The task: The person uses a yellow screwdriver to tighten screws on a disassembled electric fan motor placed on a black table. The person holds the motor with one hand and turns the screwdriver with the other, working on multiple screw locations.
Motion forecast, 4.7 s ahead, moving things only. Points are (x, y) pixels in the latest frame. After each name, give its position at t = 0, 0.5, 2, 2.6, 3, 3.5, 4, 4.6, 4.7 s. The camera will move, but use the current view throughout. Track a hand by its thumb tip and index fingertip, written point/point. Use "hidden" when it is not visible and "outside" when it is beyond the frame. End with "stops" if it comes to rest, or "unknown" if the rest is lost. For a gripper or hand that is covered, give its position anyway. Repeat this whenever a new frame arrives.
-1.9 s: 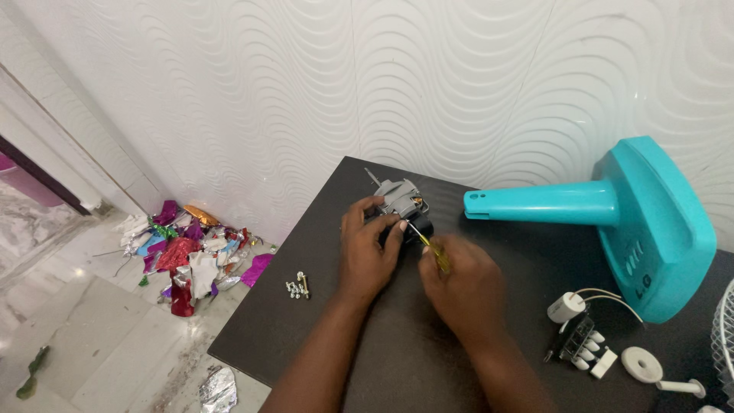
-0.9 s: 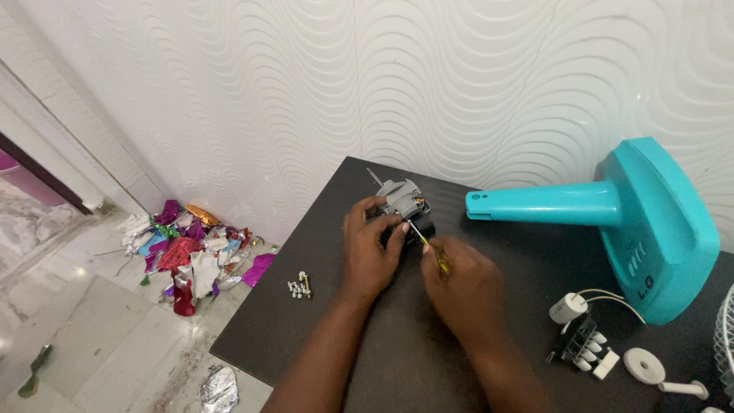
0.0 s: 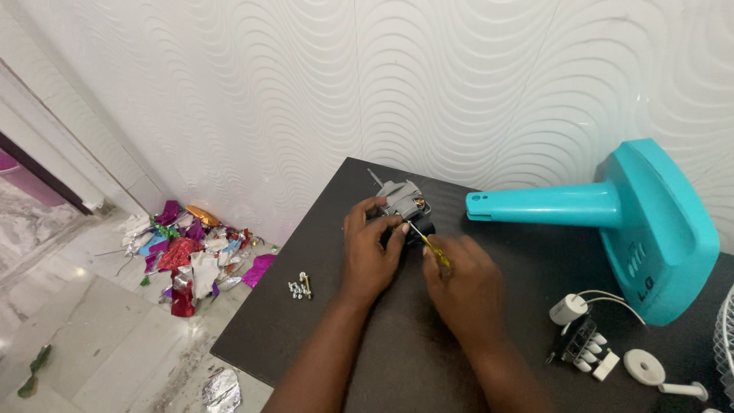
right hand: (429, 251)/(434, 239) (425, 249)/(433, 240) (432, 252)/(432, 238) (432, 254)/(431, 241) (443, 250)/(452, 239) (427, 254)/(439, 248) (430, 254)/(443, 249) (432, 258)/(442, 255) (431, 258)/(443, 256)

